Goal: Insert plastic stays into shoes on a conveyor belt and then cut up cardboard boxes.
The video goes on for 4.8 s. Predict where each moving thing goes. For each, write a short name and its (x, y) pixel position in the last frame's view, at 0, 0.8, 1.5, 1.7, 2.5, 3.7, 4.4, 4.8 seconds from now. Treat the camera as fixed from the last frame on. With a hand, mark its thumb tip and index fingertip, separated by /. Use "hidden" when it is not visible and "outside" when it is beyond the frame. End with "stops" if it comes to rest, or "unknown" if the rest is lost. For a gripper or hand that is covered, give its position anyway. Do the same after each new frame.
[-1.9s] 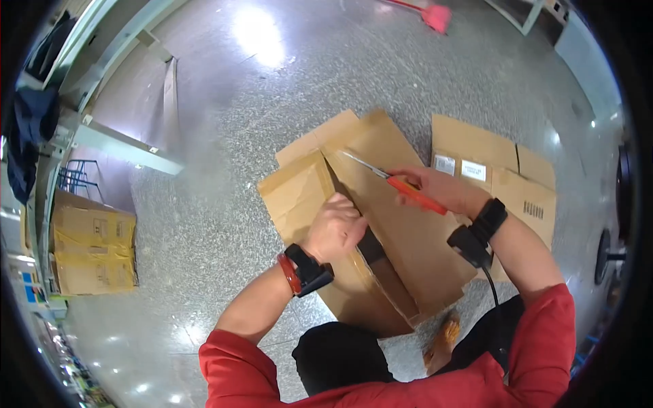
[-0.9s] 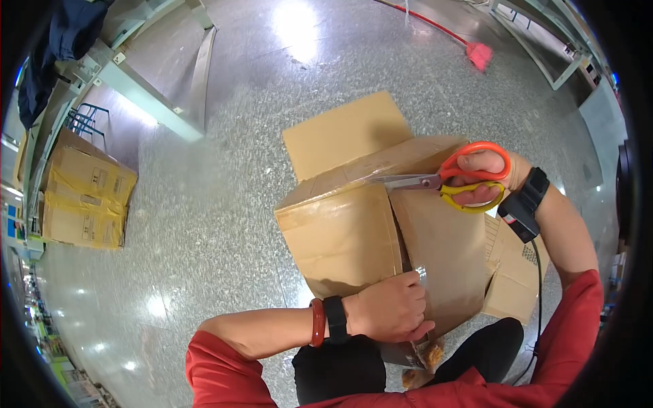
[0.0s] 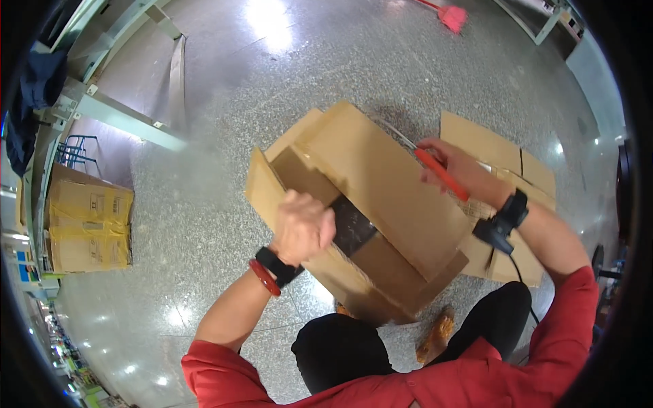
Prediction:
red and yellow scissors: (420, 153) (468, 266) (448, 259) (445, 252) (467, 194) (453, 242) (433, 253) (427, 255)
cardboard box with black lettering: (355, 214) (370, 235) (375, 238) (376, 239) (333, 198) (382, 195) (368, 203) (369, 203)
left hand: (328, 212)/(317, 229) (350, 246)/(385, 212) (338, 237)/(369, 218) (340, 236)/(371, 219) (325, 184)/(324, 152) (379, 235)/(389, 203) (362, 248)/(369, 224) (363, 246)/(369, 221)
right hand: (419, 174)/(418, 152) (469, 300)/(476, 258) (449, 285)/(457, 247) (451, 269)/(452, 241) (453, 218)/(462, 170) (471, 257)/(456, 231) (453, 250)/(434, 243) (440, 252)/(428, 246)

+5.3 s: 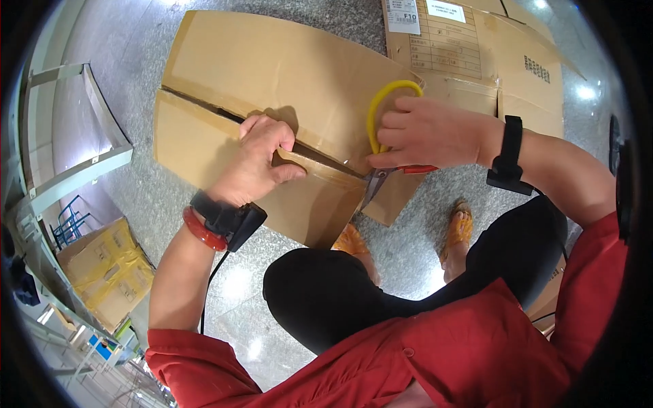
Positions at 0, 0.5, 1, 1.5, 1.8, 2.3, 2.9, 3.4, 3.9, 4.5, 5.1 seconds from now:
red and yellow scissors: (382, 171) (385, 80) (288, 88) outside (330, 74) (357, 126) (520, 69) (477, 15) hidden hidden (569, 164)
cardboard box with black lettering: (281, 131) (275, 129) (243, 158) (267, 137) (275, 152) (294, 154) (336, 211) (375, 184) hidden hidden (518, 59)
left hand: (296, 175)/(283, 150) (290, 200)/(268, 175) (225, 213)/(217, 206) (213, 154)/(190, 112) (196, 167)/(192, 121) (186, 175)/(210, 137) (196, 300)/(225, 277) (226, 318)/(222, 279) (35, 232)/(27, 181) unknown
right hand: (403, 154)/(379, 159) (379, 138)/(385, 65) (309, 101)/(300, 79) (393, 30)/outside (362, 76)/(331, 56) (374, 127)/(350, 122) (532, 84)/(528, 47) (493, 19)/outside unknown

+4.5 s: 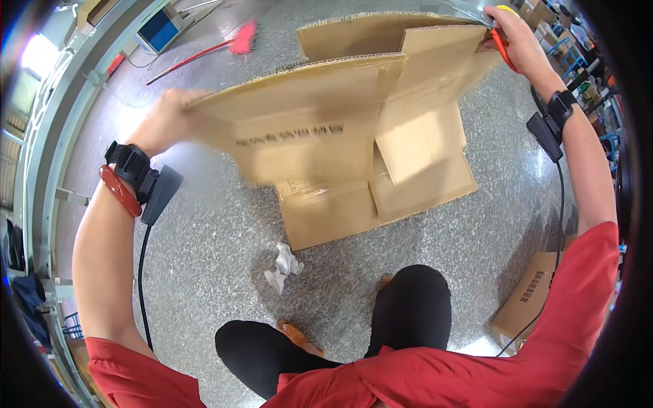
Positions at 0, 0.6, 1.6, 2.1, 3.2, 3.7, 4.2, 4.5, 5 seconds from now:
red and yellow scissors: (494, 29) (465, 189) (482, 186) (503, 101) (466, 133) (422, 204) (426, 158) (419, 148) (402, 124)
cardboard box with black lettering: (352, 112) (361, 146) (382, 145) (370, 123) (361, 120) (352, 125) (363, 121) (359, 111) (336, 123)
left hand: (198, 122)/(218, 103) (297, 238)/(309, 216) (311, 230)/(324, 209) (312, 217)/(320, 196) (326, 195)/(335, 178) (368, 192)/(354, 161) (357, 192)/(336, 159) (360, 194)/(338, 160) (362, 195)/(343, 165)
right hand: (494, 34)/(486, 12) (471, 192)/(469, 181) (479, 190)/(479, 173) (490, 105)/(496, 96) (454, 129)/(465, 123) (409, 200)/(422, 198) (421, 156)/(423, 146) (424, 111)/(424, 110) (404, 127)/(400, 110)

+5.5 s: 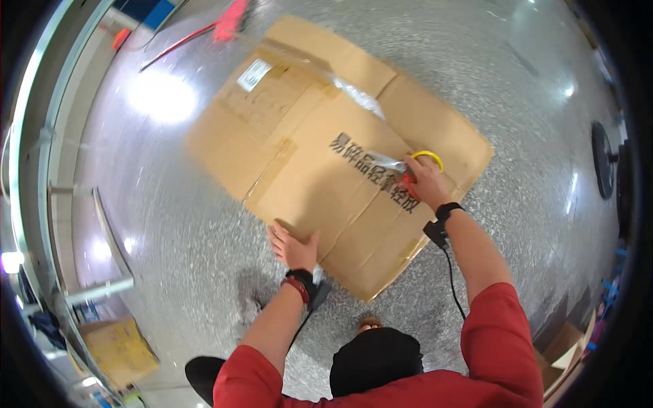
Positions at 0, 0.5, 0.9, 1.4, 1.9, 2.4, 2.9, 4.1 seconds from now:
red and yellow scissors: (406, 169) (416, 161) (291, 212) (263, 320) (233, 273) (223, 226) (193, 239) (165, 197)
cardboard box with black lettering: (326, 168) (324, 170) (234, 227) (209, 255) (180, 254) (180, 249) stops
flattened cardboard box with two labels: (418, 107) (311, 144) (235, 177) (175, 207) (179, 208) (179, 208) (179, 208) hidden
crumpled white paper: (250, 311) (250, 311) (250, 311) (257, 331) (229, 279) (220, 236) (194, 250) (200, 218)
left hand: (315, 234)/(272, 224) (309, 225)/(312, 219) (197, 248)/(206, 249) (177, 295)/(183, 293) (202, 254)/(179, 247) (204, 245)/(178, 243) (196, 252)/(174, 246) (229, 277)/(204, 254)
right hand: (403, 184)/(406, 159) (412, 175)/(414, 149) (294, 225)/(282, 205) (266, 320)/(259, 318) (231, 278)/(228, 260) (222, 231)/(224, 217) (192, 250)/(194, 240) (168, 209)/(165, 193)

